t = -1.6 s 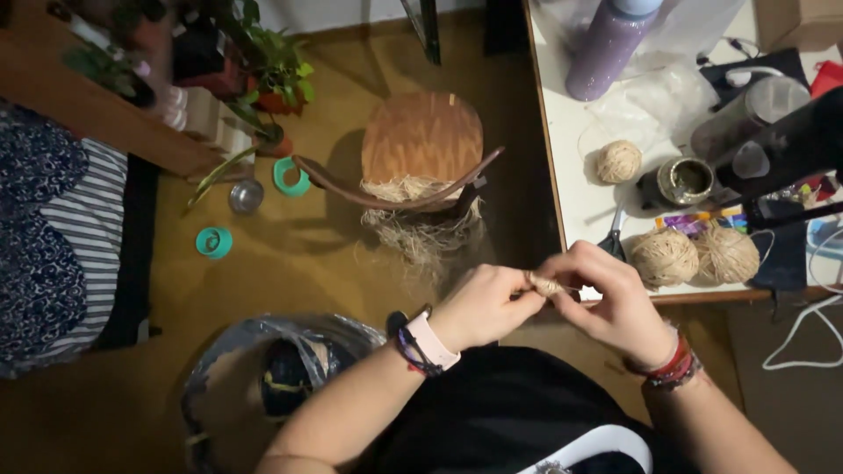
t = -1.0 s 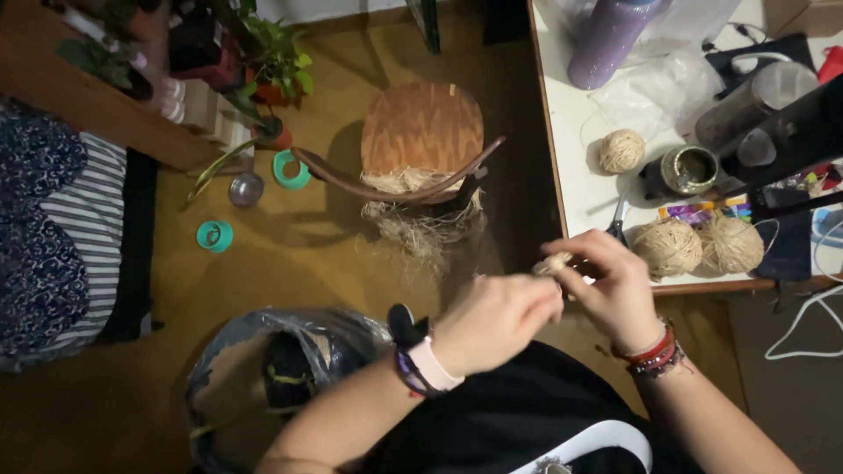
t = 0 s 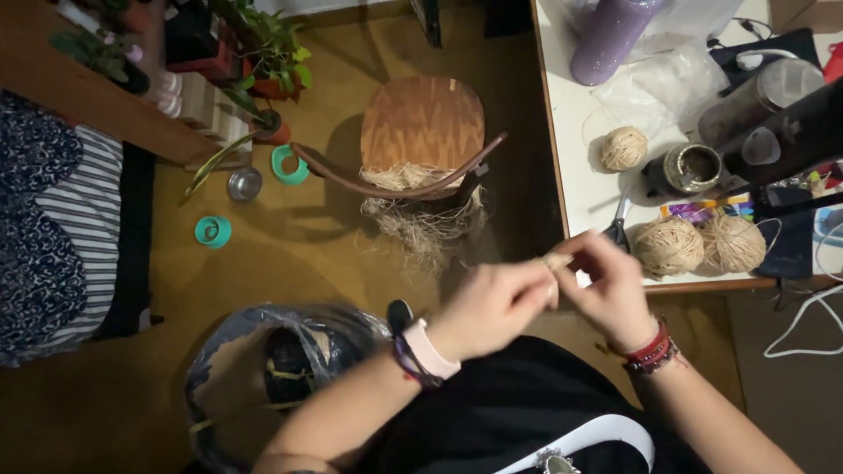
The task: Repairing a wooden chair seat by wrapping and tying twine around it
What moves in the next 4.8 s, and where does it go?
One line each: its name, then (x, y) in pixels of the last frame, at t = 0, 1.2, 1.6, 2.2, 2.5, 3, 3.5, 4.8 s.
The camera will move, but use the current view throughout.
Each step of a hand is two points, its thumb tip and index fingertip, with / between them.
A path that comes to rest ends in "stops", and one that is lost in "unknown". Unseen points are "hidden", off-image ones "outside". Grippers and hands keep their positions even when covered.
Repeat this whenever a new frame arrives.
small ball of twine: (556, 262) (563, 255) (537, 284) (537, 275) (554, 266) (550, 260) (550, 278) (537, 282)
left hand: (546, 290)/(552, 299) (555, 282)/(562, 291) (537, 255)/(545, 259) (547, 253)/(553, 258) (549, 270)/(556, 275) (529, 272)/(535, 282) (543, 266)/(545, 275) (537, 239)/(540, 248)
right hand: (551, 275)/(559, 261) (552, 264)/(558, 253) (541, 283)/(556, 269) (540, 275)/(544, 262) (546, 273)/(553, 257) (541, 273)/(550, 251) (543, 282)/(546, 264) (538, 283)/(540, 269)

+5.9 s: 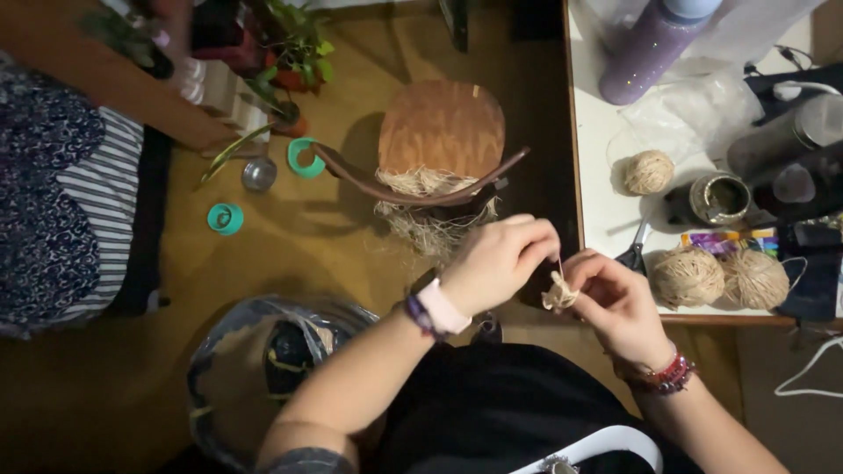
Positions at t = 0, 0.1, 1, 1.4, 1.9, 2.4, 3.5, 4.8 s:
small ball of twine: (560, 295) (571, 274) (569, 272) (565, 268) (565, 274) (538, 294) (561, 277) (555, 294)
left hand: (557, 257)/(556, 268) (557, 286)/(554, 296) (550, 279)/(555, 269) (561, 280)/(548, 278) (559, 284)/(546, 286) (552, 262)/(554, 261) (557, 295)/(555, 306) (554, 284)/(560, 290)
right hand: (559, 288)/(569, 285) (566, 275)/(576, 272) (570, 273)/(582, 271) (564, 273)/(563, 248) (564, 277)/(572, 263) (540, 288)/(545, 279) (555, 284)/(570, 281) (562, 283)/(571, 273)

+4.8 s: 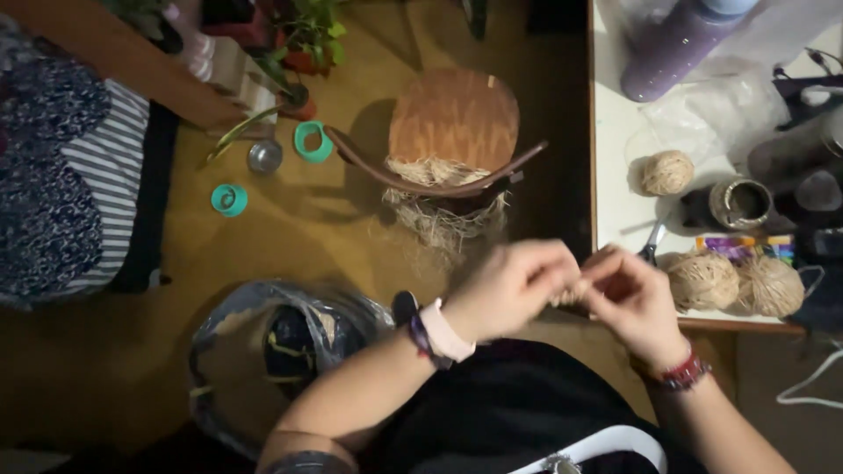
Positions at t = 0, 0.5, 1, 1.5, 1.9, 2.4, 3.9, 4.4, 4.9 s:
small ball of twine: (570, 292) (572, 266) (563, 290) (551, 288) (558, 286) (563, 277) (527, 281) (438, 223) (349, 127)
left hand: (573, 283)/(579, 289) (566, 297)/(558, 308) (556, 261)/(566, 267) (548, 271)/(551, 272) (546, 273)/(547, 280) (549, 281)/(553, 271) (504, 275)/(519, 274) (415, 228)/(424, 232) (321, 155)/(330, 153)
right hand: (578, 282)/(588, 272) (575, 269)/(591, 262) (567, 286)/(581, 267) (548, 291)/(561, 275) (553, 291)/(568, 281) (566, 281)/(575, 237) (520, 284)/(529, 265) (434, 227)/(439, 214) (344, 135)/(351, 124)

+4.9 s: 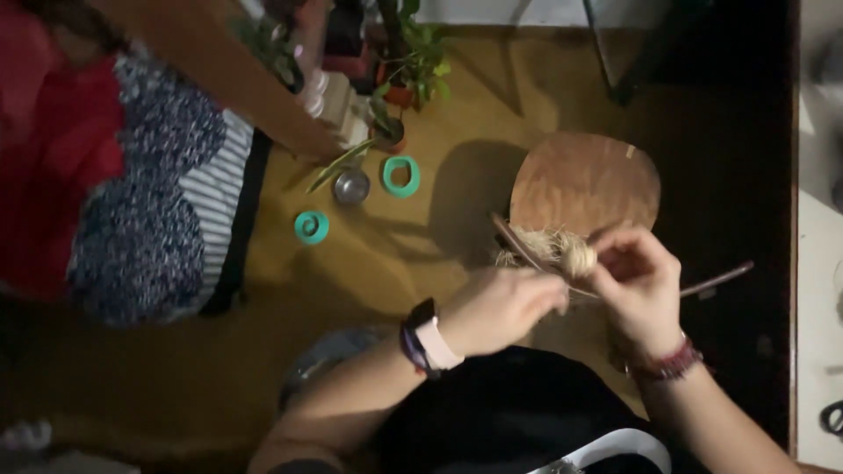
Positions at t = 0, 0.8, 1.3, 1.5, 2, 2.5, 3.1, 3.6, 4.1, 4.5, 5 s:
small ball of twine: (577, 258) (528, 217) (528, 232) (517, 242) (528, 217) (545, 172) (604, 218) (771, 211) (821, 229) (796, 240) (793, 186)
left hand: (552, 293)/(556, 287) (521, 210)/(525, 217) (506, 222)/(511, 231) (506, 237)/(512, 243) (503, 226)/(504, 232) (517, 200)/(527, 206) (611, 172)/(621, 173) (732, 239)/(750, 246) (829, 259)/(811, 267) (806, 213)/(792, 218) (770, 226)/(765, 243)
right hand: (569, 265)/(580, 254) (528, 221)/(532, 204) (522, 233)/(531, 220) (516, 248)/(519, 232) (510, 217)/(523, 203) (539, 179)/(551, 171) (605, 214)/(620, 207) (762, 214)/(780, 209) (814, 231)/(821, 210) (794, 242)/(801, 223) (787, 197)/(806, 183)

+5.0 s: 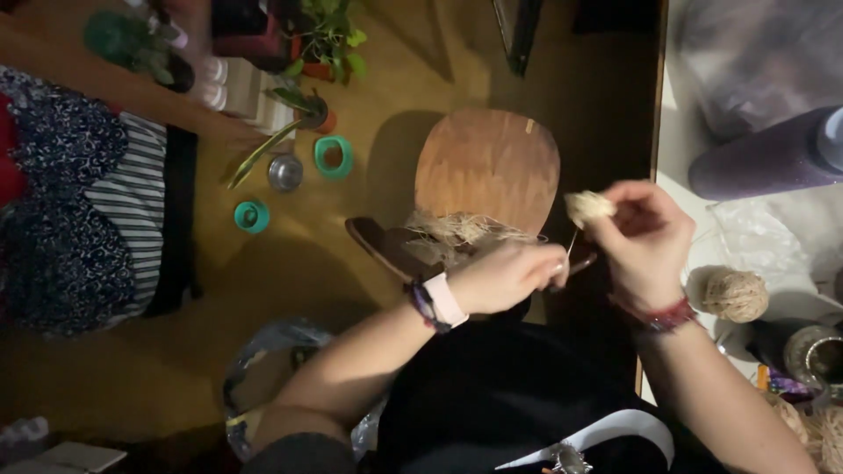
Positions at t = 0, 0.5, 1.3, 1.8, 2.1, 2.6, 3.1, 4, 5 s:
small ball of twine: (587, 208) (538, 247) (562, 275) (526, 234) (425, 220) (425, 232) (513, 213) (523, 257) (542, 255)
loose hank of twine: (461, 234) (461, 234) (461, 234) (461, 234) (461, 234) (461, 234) (461, 234) (470, 231) (451, 218)
left hand: (556, 256)/(558, 269) (532, 249)/(536, 254) (560, 234)/(564, 241) (515, 253)/(515, 258) (420, 212)/(428, 207) (418, 211)/(423, 215) (450, 231)/(446, 240) (437, 222)/(438, 219) (432, 165)/(426, 175)
right hand: (582, 220)/(598, 204) (541, 250)/(547, 229) (568, 269)/(573, 250) (522, 240)/(523, 218) (430, 222)/(430, 207) (425, 230)/(429, 222) (512, 212)/(520, 212) (525, 258)/(533, 254) (546, 259)/(554, 255)

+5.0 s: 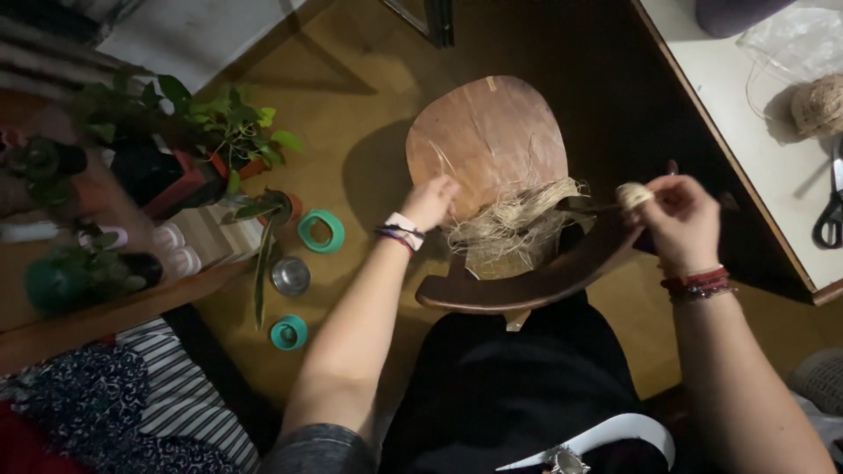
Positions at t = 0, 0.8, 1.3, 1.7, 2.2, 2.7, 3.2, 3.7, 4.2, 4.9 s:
small ball of twine: (634, 198) (768, 177) outside (799, 160) (693, 206) (726, 196) (526, 249) (513, 215) (602, 152) outside
loose hank of twine: (511, 221) (544, 221) (550, 216) (551, 210) (554, 209) (533, 212) (540, 215) (557, 211) stops
left hand: (457, 187)/(458, 199) (562, 215)/(569, 214) (548, 213)/(551, 216) (541, 180)/(543, 185) (554, 158)/(544, 171) (513, 179)/(509, 195) (504, 210)/(521, 189) (513, 230)/(522, 208) (605, 169)/(618, 138) outside
right hand: (639, 198)/(647, 190) (776, 175)/(801, 172) outside (805, 157)/(833, 155) (688, 203)/(708, 197) (725, 192)/(748, 194) (525, 249)/(525, 236) (511, 210)/(524, 207) (623, 181)/(630, 156) outside

